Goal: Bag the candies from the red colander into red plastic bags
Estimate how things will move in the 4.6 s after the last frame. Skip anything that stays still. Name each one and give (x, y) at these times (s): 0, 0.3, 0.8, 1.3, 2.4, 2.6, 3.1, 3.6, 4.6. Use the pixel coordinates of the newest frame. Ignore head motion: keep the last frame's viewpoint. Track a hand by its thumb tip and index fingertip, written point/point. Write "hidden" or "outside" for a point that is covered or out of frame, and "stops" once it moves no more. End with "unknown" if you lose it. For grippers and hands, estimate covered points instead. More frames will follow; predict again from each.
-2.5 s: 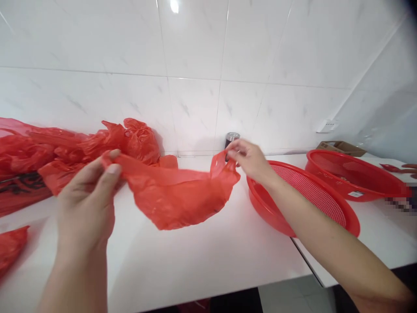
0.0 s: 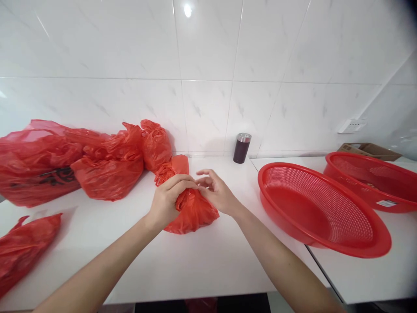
red plastic bag with candies: (192, 213) (197, 211) (200, 214) (195, 214) (196, 208) (196, 210) (189, 212) (150, 224) (56, 253)
small empty red plastic bag: (164, 174) (164, 174) (164, 174) (164, 174) (164, 174) (164, 174) (164, 174) (164, 174) (209, 183)
small empty red plastic bag: (180, 164) (180, 164) (180, 164) (180, 164) (180, 164) (180, 164) (180, 164) (180, 164) (220, 175)
left hand: (178, 194)/(198, 190) (188, 192)/(201, 182) (194, 194)/(208, 184) (171, 197)/(177, 203) (174, 200)/(172, 204) (171, 196)/(172, 196) (194, 197)/(190, 201) unknown
right hand: (198, 189)/(197, 181) (207, 182)/(212, 181) (209, 182)/(219, 183) (224, 189)/(219, 191) (233, 193)/(230, 192) (233, 193)/(228, 192) (226, 196)/(224, 190) (223, 194)/(222, 195) (220, 193)/(222, 187)

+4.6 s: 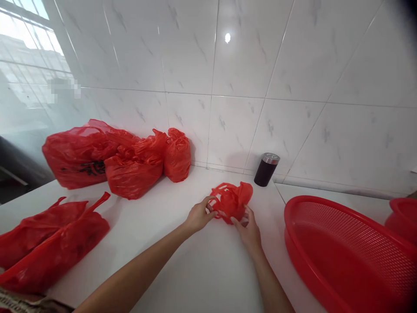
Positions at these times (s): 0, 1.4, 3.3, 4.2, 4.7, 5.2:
small empty red plastic bag: (223, 203) (224, 213) (204, 210) stops
small empty red plastic bag: (238, 199) (244, 211) (244, 201) (263, 214) stops
red bag stuffed with spare bags: (177, 156) (177, 156) (189, 158) (218, 183) (186, 163) (190, 160)
bunch of crumpled red bags: hidden hidden hidden (240, 200) (247, 182) (237, 191)
left hand: (216, 213)/(215, 197) (210, 200)/(210, 198) (183, 171)/(184, 171) (198, 196)/(197, 187) (173, 170)/(173, 169) (177, 171)/(180, 170)
right hand: (234, 218)/(237, 210) (255, 213)/(252, 211) (252, 214)/(259, 208) (219, 201)/(228, 186) (257, 177)/(255, 175) (259, 181)/(259, 187)

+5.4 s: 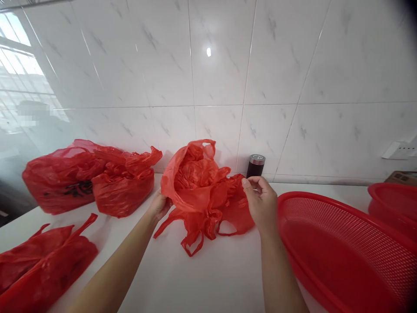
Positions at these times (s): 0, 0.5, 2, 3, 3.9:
red plastic bag: hidden hidden hidden (248, 278) (209, 300)
red bag stuffed with spare bags: (192, 178) (206, 196) (172, 176) stops
left hand: (175, 186)/(177, 184) (186, 192)/(185, 194) (201, 208)/(200, 196) (188, 246)/(202, 208) (185, 286)/(189, 269)
right hand: (244, 181)/(243, 185) (222, 193)/(221, 194) (234, 192)/(235, 185) unknown

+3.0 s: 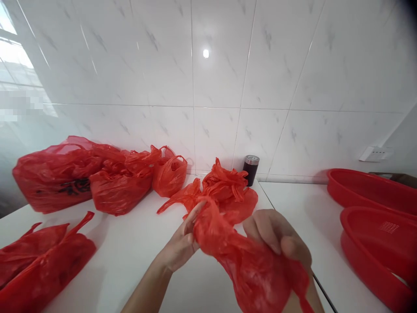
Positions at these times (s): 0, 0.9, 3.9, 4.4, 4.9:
red plastic bag: (248, 261) (212, 284) outside outside (227, 296)
left hand: (194, 235)/(204, 203) (190, 274)/(192, 259) (195, 304)/(203, 283) (196, 290)/(202, 277) (195, 264)/(197, 254)

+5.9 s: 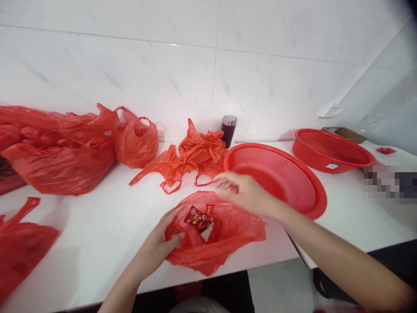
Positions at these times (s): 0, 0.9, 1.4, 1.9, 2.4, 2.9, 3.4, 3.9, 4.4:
red plastic bag: (212, 235) (211, 234) (183, 242) (173, 198) (174, 212) (157, 222) (169, 209) (166, 222) (157, 223)
handful of dark red wrapped candies: hidden (229, 177) (192, 215) hidden hidden hidden hidden hidden hidden
left hand: (184, 230)/(185, 205) (171, 236)/(167, 247) (120, 214)/(124, 212) (98, 159)/(104, 164) unknown
right hand: (220, 191)/(213, 179) (225, 179)/(225, 174) (252, 192)/(237, 189) (233, 139)/(227, 134) (206, 122)/(206, 114) (169, 164)/(167, 157) (172, 167)/(163, 158) (187, 179)/(185, 188) (203, 174)/(200, 183)

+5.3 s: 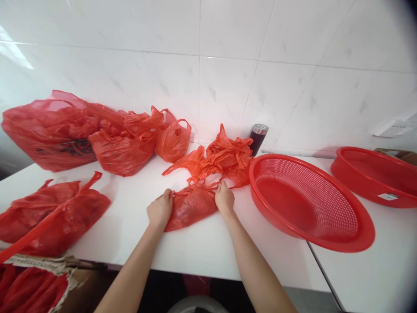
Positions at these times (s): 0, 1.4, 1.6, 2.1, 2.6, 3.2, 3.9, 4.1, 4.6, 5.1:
red plastic bag: (192, 207) (116, 204) stops
small empty red plastic bag: (238, 177) (238, 177) (238, 177) (238, 177) (238, 177) (238, 177) (238, 177) (248, 168) (260, 180) (252, 232)
bunch of crumpled red bags: (227, 154) (227, 154) (227, 154) (227, 154) (227, 154) (227, 154) (227, 154) (227, 154) (233, 161) (237, 172)
red plastic colander: (377, 177) (377, 177) (377, 177) (377, 177) (377, 177) outside (364, 210) stops
red plastic colander: (310, 202) (310, 202) (310, 202) (328, 198) (351, 190) outside stops
left hand: (172, 193)/(171, 196) (189, 214)/(190, 209) (192, 215)/(193, 211) (194, 215)/(192, 211) (198, 217)/(196, 213) (194, 220)/(194, 216) (192, 224)/(195, 220) (191, 224)/(194, 221) (215, 207)/(216, 201) (222, 221)/(223, 225)

